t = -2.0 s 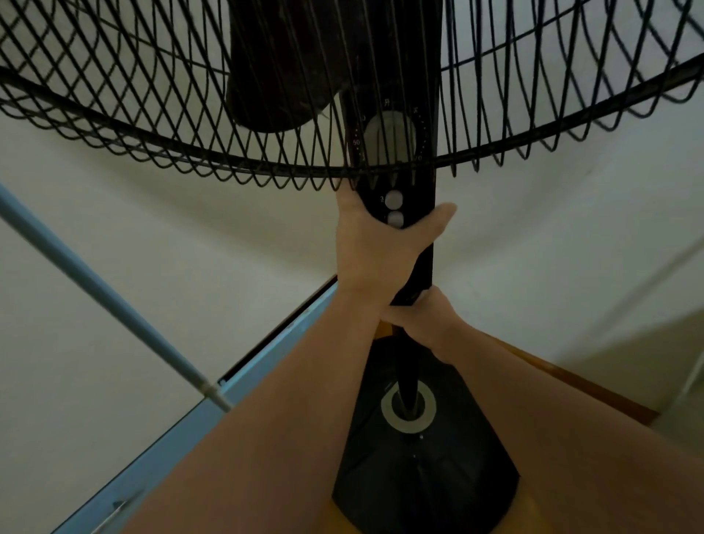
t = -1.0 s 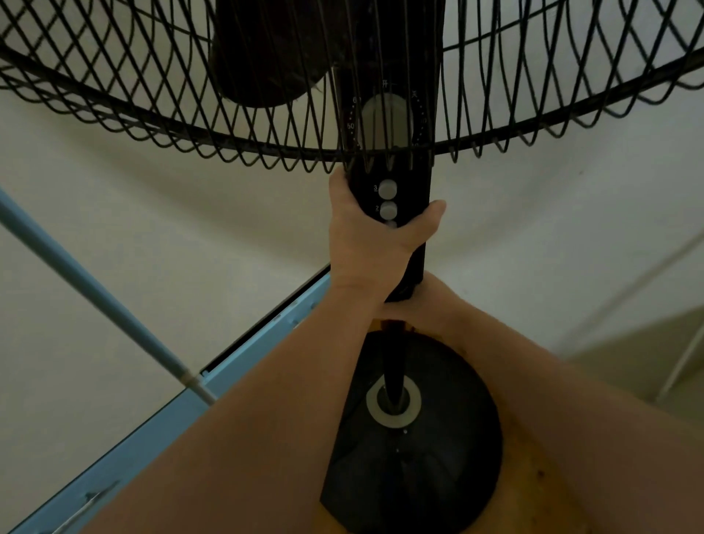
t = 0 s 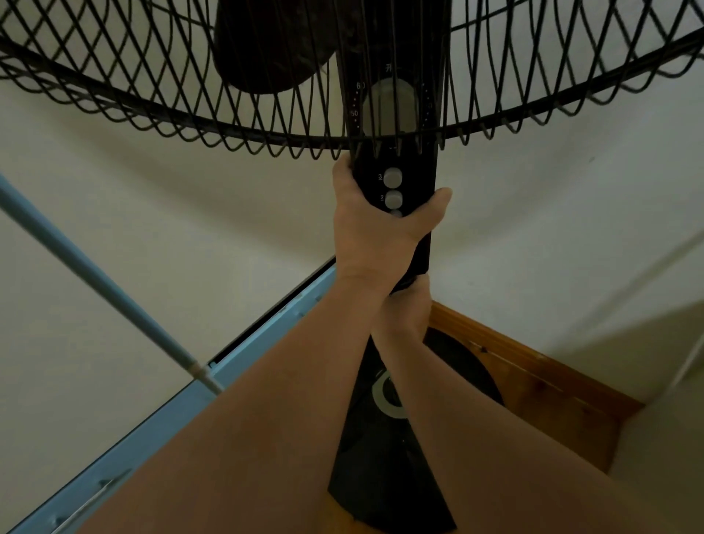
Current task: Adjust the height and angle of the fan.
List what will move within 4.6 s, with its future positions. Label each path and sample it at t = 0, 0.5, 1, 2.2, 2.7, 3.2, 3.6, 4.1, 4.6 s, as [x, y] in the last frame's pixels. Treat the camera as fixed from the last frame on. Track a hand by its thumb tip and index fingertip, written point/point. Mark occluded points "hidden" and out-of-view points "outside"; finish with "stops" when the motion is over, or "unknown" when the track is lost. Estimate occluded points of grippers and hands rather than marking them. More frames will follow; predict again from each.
right hand: [385, 278]/[396, 277] [376, 305]/[377, 285] [379, 304]/[382, 300] [378, 309]/[380, 302] [385, 300]/[400, 299] [383, 286]/[390, 283] [378, 305]/[379, 297] [384, 300]/[402, 299] [378, 286]/[391, 284]

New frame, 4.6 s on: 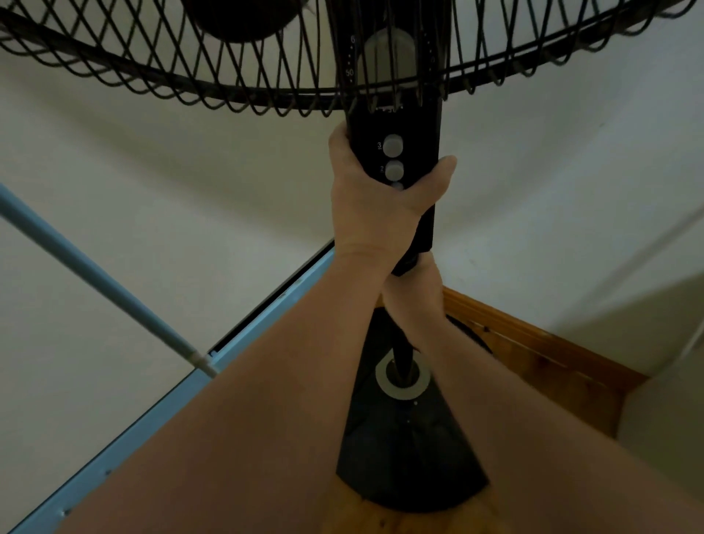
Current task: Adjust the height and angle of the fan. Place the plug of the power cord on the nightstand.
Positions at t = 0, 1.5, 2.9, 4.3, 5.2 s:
black power cord with plug: hidden hidden hidden [424, 281] [458, 317]
left hand: [443, 163]/[365, 125] [445, 165]/[368, 125] [444, 166]/[369, 127] [443, 163]/[369, 127] [415, 304]/[428, 300]
right hand: [379, 266]/[393, 263] [387, 268]/[395, 270] [379, 274]/[392, 274] [418, 177]/[397, 188] [464, 321]/[438, 321]

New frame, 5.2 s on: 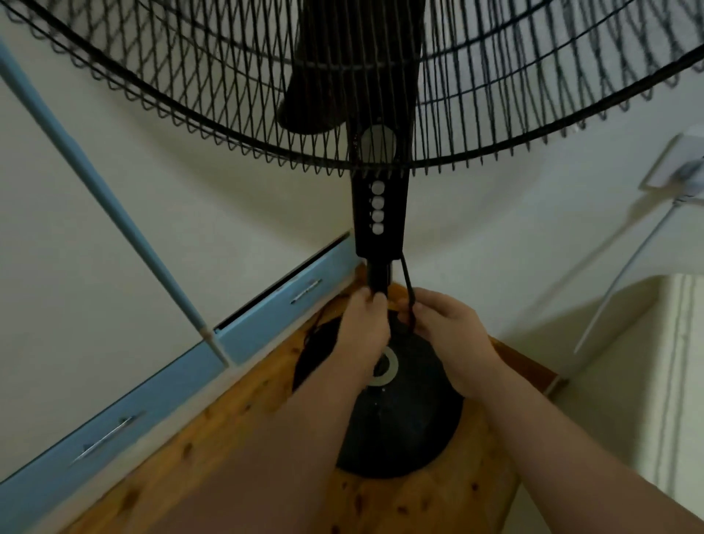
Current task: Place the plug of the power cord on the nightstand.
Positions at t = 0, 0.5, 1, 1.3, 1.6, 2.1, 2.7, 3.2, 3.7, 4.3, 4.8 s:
black power cord with plug: [410, 303] [436, 333] [448, 445] outside outside hidden hidden hidden hidden hidden outside
left hand: [384, 294]/[394, 293] [444, 356]/[452, 345] [456, 463]/[483, 455] [475, 474]/[510, 452] [540, 488]/[574, 440] unknown
right hand: [415, 308]/[397, 304] [433, 314]/[414, 313] [453, 438]/[434, 448] [469, 454]/[428, 485] [531, 460]/[463, 404] unknown

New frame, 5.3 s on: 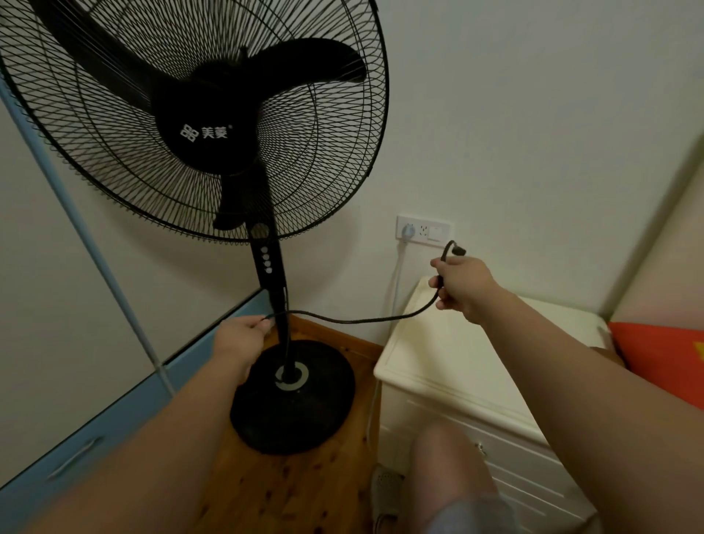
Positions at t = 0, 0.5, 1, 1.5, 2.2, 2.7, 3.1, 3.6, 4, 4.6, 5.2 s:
black power cord with plug: [352, 322] [399, 314] [455, 336] [479, 321] [481, 304] [482, 312] [480, 316] [478, 319] [478, 319] [475, 322] [419, 306]
left hand: [267, 319]/[267, 320] [336, 298]/[343, 302] [411, 321]/[415, 334] [427, 339]/[429, 350] [440, 348]/[427, 324] [440, 348]/[425, 321] [439, 348]/[421, 319] [440, 349]/[424, 323] [440, 348]/[423, 323] [437, 348]/[421, 322] [426, 324]/[417, 305]
right hand: [437, 265]/[431, 264] [474, 286]/[466, 286] [501, 342]/[496, 349] [527, 362]/[520, 369] [509, 355]/[524, 343] [501, 354]/[520, 340] [501, 354]/[520, 341] [501, 354]/[520, 342] [501, 354]/[520, 343] [500, 352]/[519, 342] [452, 315]/[472, 306]

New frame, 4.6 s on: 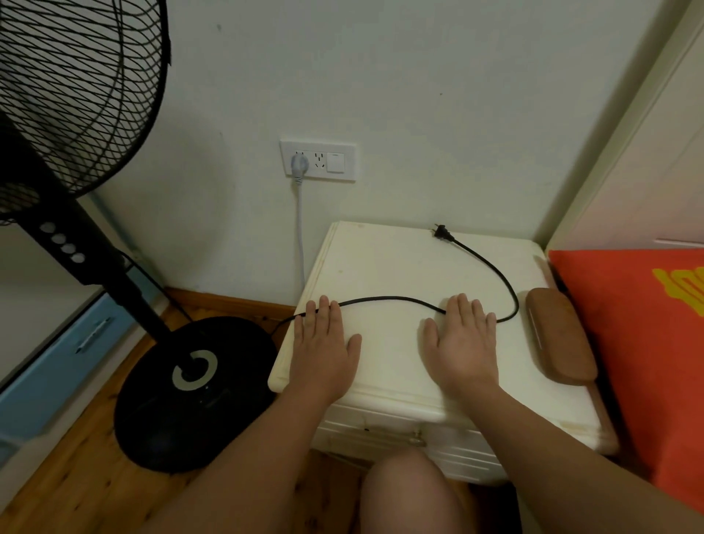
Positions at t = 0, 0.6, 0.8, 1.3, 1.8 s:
black power cord with plug: [396, 297] [312, 286] stops
left hand: [353, 330]/[328, 295] [336, 296]/[323, 268] [329, 284]/[317, 258] outside unknown
right hand: [432, 319]/[454, 298] [368, 277]/[394, 258] [353, 274]/[384, 258] outside unknown

